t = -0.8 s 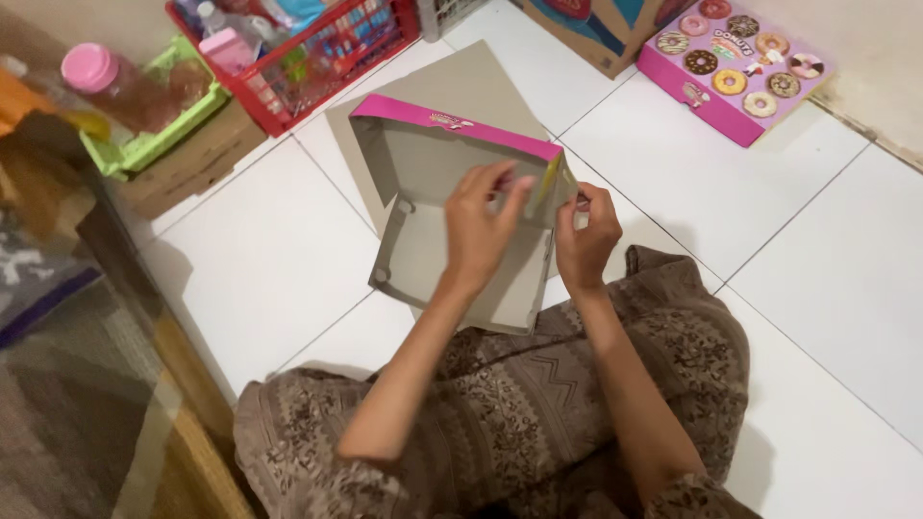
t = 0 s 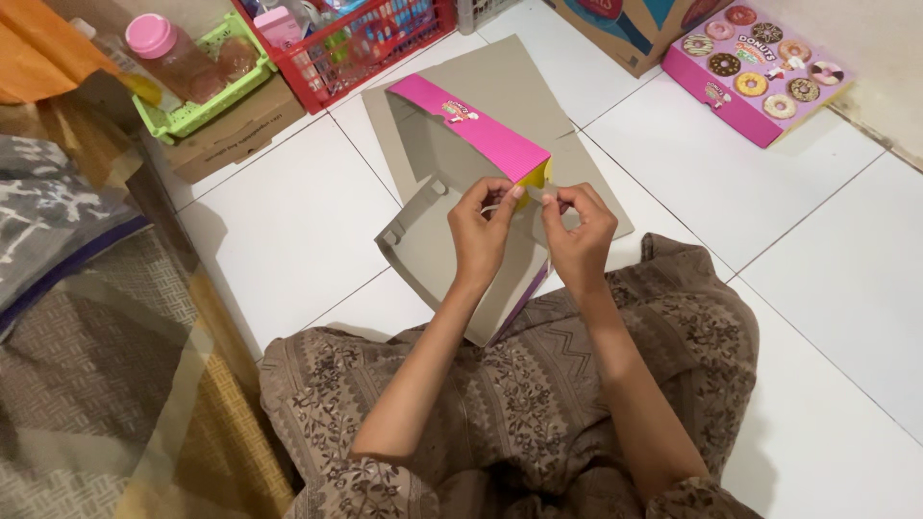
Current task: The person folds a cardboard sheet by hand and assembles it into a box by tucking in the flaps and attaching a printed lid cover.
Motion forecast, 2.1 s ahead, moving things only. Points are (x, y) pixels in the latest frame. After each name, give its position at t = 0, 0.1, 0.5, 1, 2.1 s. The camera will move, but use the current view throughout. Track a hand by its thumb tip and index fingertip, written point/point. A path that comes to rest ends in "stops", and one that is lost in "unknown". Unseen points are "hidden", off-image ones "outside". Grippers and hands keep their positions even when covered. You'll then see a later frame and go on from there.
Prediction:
pink donut box: (464, 202) (462, 203) (441, 212) (459, 203) (468, 246)
left hand: (517, 188)/(514, 188) (518, 193)/(514, 191) (520, 202)/(519, 196) (389, 186)/(331, 151) (377, 294)/(388, 259)
right hand: (546, 196)/(550, 195) (542, 200)/(545, 198) (530, 206)/(529, 191) (556, 152)/(557, 132) (572, 254)/(561, 243)

